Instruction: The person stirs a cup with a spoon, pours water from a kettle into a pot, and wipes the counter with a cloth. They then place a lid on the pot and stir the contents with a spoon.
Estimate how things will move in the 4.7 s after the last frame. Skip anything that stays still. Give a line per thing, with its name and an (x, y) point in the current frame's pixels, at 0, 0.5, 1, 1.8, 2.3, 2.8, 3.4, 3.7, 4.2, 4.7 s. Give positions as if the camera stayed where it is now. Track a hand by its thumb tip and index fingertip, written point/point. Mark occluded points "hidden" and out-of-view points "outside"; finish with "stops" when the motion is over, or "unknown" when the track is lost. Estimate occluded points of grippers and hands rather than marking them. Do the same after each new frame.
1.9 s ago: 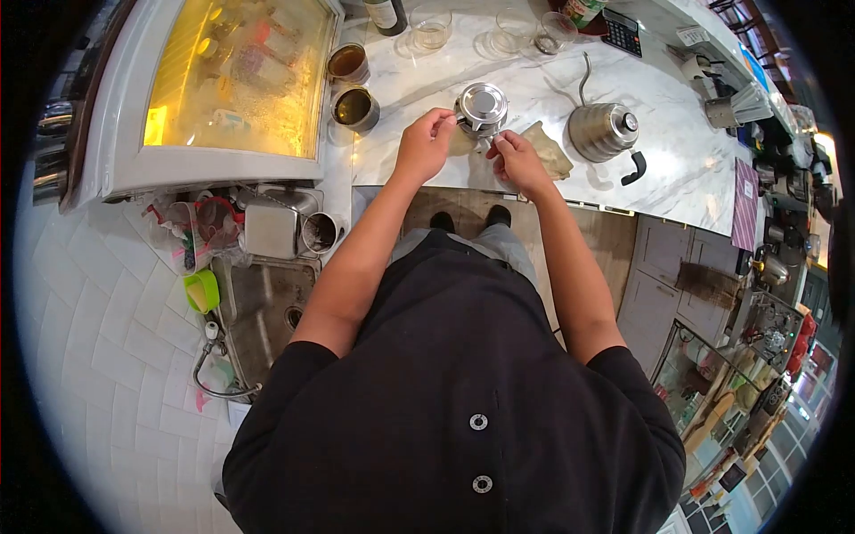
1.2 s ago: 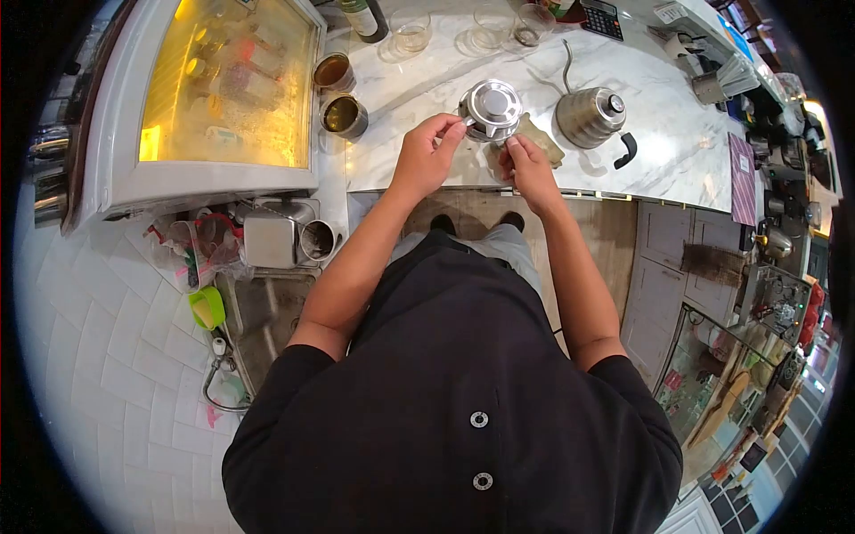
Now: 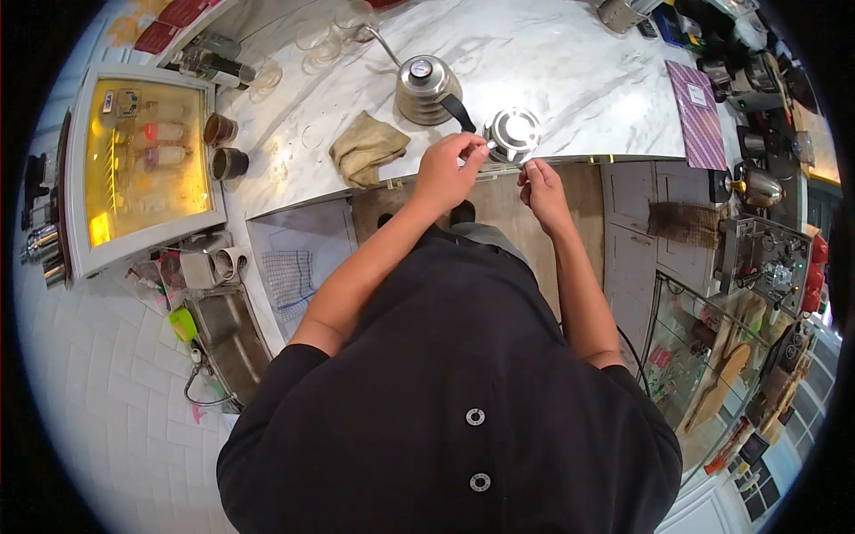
steel lidded coffee filter pot on glass cup: (512, 136) (518, 114) (508, 112) stops
olive-tan cloth: (366, 148) (366, 148) (366, 148) (352, 143) (330, 109) (296, 114) (285, 179) (280, 147) (265, 154) (329, 185)
left hand: (486, 151)/(483, 148) (495, 134)/(488, 125) (438, 172)/(432, 156) (264, 189)/(241, 182) (258, 191)/(240, 180) (258, 193)/(245, 181) stops
right hand: (528, 163)/(521, 178) (530, 140)/(523, 153) (529, 153)/(529, 157) (356, 165)/(341, 135) (327, 125)/(320, 102) (295, 126)/(290, 112) (291, 200)/(278, 190) (280, 150)/(280, 135) (268, 173)/(254, 159) (326, 183)/(327, 171)

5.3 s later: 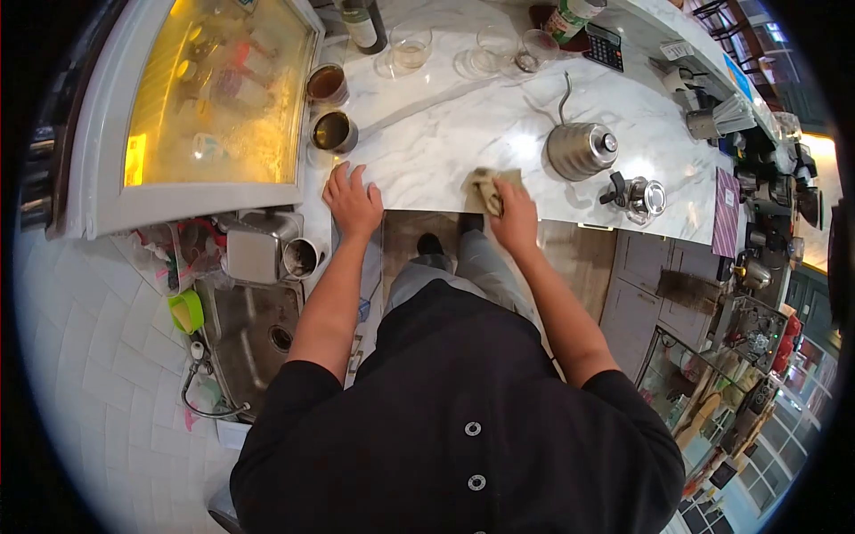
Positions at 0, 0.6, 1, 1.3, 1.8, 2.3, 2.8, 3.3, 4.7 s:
olive-tan cloth: (493, 190) (505, 117) (455, 106) (402, 127) (393, 214) (444, 136) (442, 95) (419, 94) (420, 94)
left hand: (372, 184)/(362, 165) (381, 189)/(366, 174) (387, 215)/(369, 202) (382, 237)/(368, 227) (372, 277)/(362, 266) (376, 261)/(368, 250) (385, 211)/(376, 201) (378, 188)/(372, 178) (386, 168)/(381, 158)
right hand: (494, 208)/(496, 180) (493, 128)/(507, 105) (450, 122)/(444, 100) (402, 146)/(391, 130) (397, 229)/(386, 217) (438, 154)/(449, 136) (439, 112)/(441, 80) (406, 107)/(405, 84) (433, 106)/(420, 82)

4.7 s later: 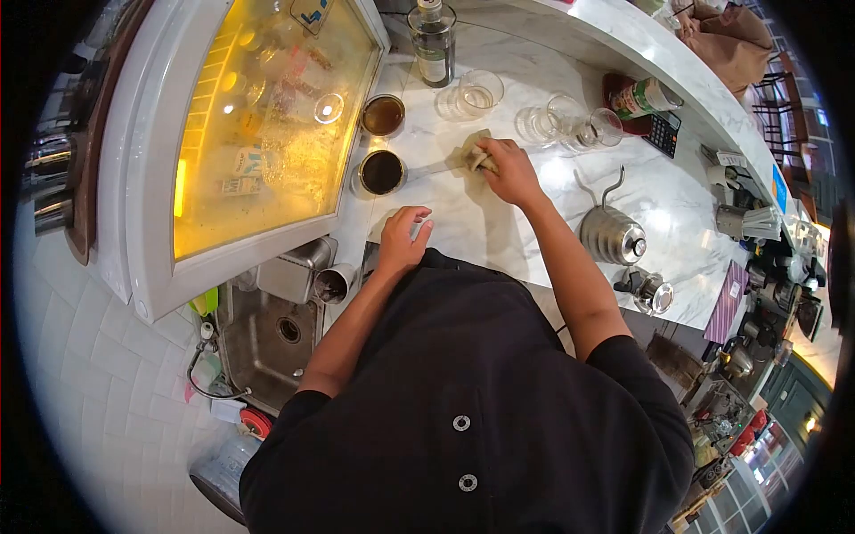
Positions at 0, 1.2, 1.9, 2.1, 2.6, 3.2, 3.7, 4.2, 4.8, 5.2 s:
olive-tan cloth: (478, 155) (476, 121) (441, 129) (422, 110) (424, 107) (423, 114) (447, 137) (428, 118) (479, 225) (525, 160)
left hand: (430, 225)/(427, 213) (427, 218)/(425, 211) (416, 234)/(414, 225) (411, 234)/(407, 227) (404, 241)/(402, 233) (406, 246)/(404, 236) (408, 243)/(406, 234) (406, 242)/(404, 233) (421, 243)/(419, 231) (438, 242)/(439, 229)
right hand: (488, 169)/(481, 143) (475, 129)/(470, 107) (453, 146)/(437, 120) (433, 120)/(416, 99) (434, 111)/(410, 97) (434, 112)/(407, 106) (453, 147)/(429, 138) (434, 122)/(414, 111) (484, 234)/(469, 219) (530, 173)/(520, 152)

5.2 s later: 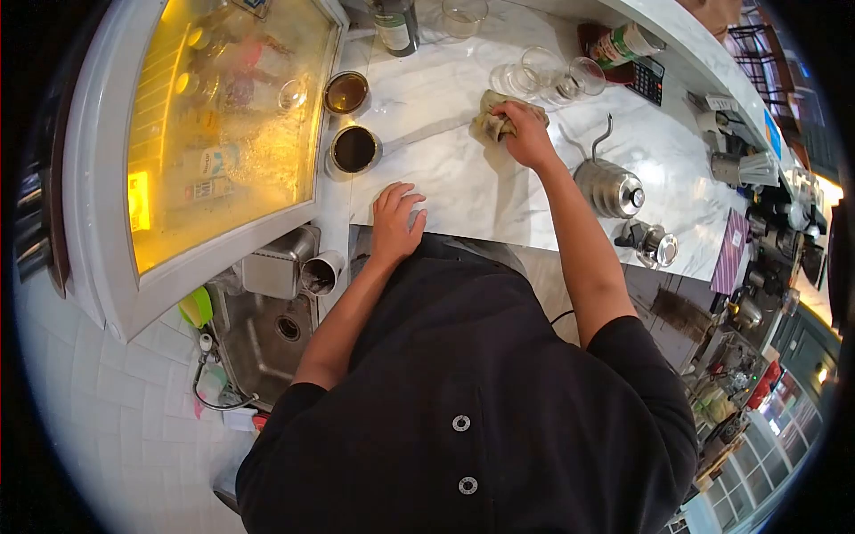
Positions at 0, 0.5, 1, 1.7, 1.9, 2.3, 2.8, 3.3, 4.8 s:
olive-tan cloth: (505, 117) (501, 190) (535, 189) (561, 265) (586, 245) (581, 240) (523, 223) (404, 200) (446, 199)
left hand: (423, 214)/(422, 200) (429, 213)/(430, 194) (434, 212)/(433, 192) (452, 213)/(445, 194) (460, 225)/(454, 207) (453, 248)/(448, 232) (413, 287)/(404, 274) (377, 317)/(371, 308) (372, 296)/(368, 288)
right hand: (512, 131)/(498, 110) (503, 215)/(492, 191) (542, 208)/(542, 182) (566, 284)/(564, 264) (580, 263)/(586, 243) (568, 254)/(580, 233) (515, 235)/(518, 214) (399, 221)/(387, 204) (442, 219)/(450, 172)

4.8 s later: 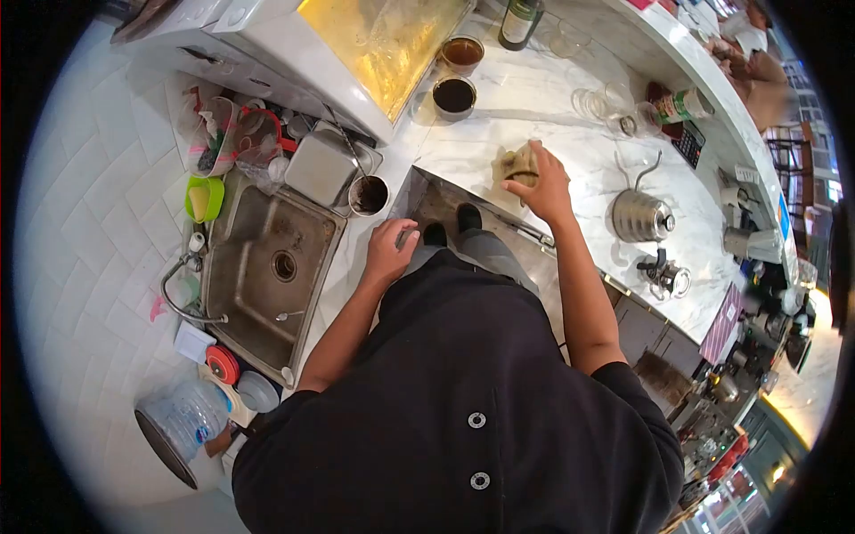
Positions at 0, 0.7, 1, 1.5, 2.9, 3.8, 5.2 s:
glass of black coffee: (453, 97) (451, 97) (449, 99) hidden (411, 133) stops
glass of brown coffee: (461, 55) (461, 55) (461, 55) (461, 55) (460, 55) (435, 96) (433, 100)
left hand: (415, 234)/(413, 226) (437, 210)/(432, 203) (430, 210)/(425, 202) (421, 213)/(416, 205) (405, 224)/(402, 215) (406, 222)/(402, 213) (492, 209)/(491, 198)
right hand: (509, 184)/(530, 146) (449, 116)/(456, 71) (448, 116)/(450, 72) unknown

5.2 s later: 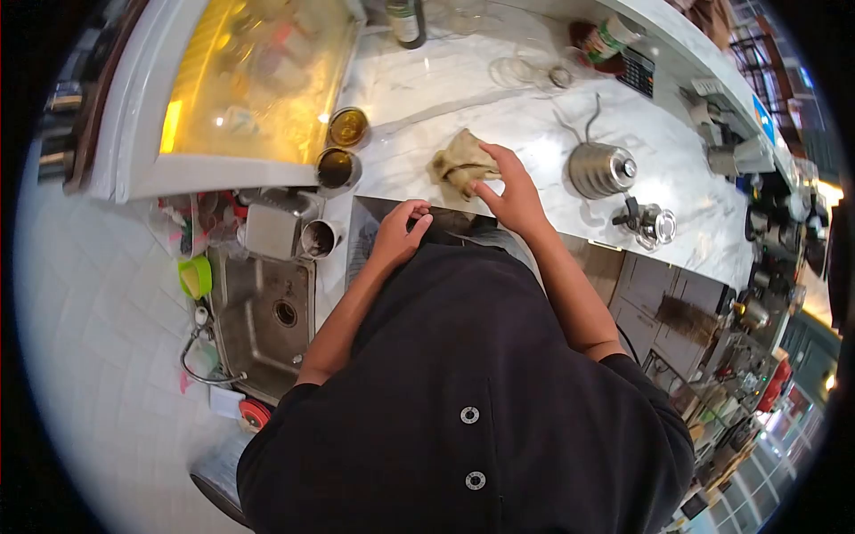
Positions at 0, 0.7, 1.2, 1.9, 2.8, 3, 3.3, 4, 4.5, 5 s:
steel lidded coffee filter pot on glass cup: (653, 226) (653, 226) (653, 226) (649, 224) (637, 251) (615, 253) (571, 238) (539, 154) (508, 111) (489, 104)
left hand: (429, 218)/(427, 207) (512, 214)/(510, 205) (561, 216)/(559, 207) (642, 237)/(641, 224) (618, 266)/(617, 258) (594, 270)/(592, 263) (544, 260)/(541, 251) (515, 177)/(510, 169) (489, 125)/(484, 122) (467, 118)/(463, 117)
right hand: (475, 184)/(485, 146) (559, 221)/(570, 200) (596, 243)/(599, 232) (648, 247)/(644, 241) (628, 268)/(620, 273) (608, 270)/(600, 275) (571, 258)/(562, 264) (551, 177)/(544, 191) (524, 133)/(519, 147) (503, 128)/(497, 142)

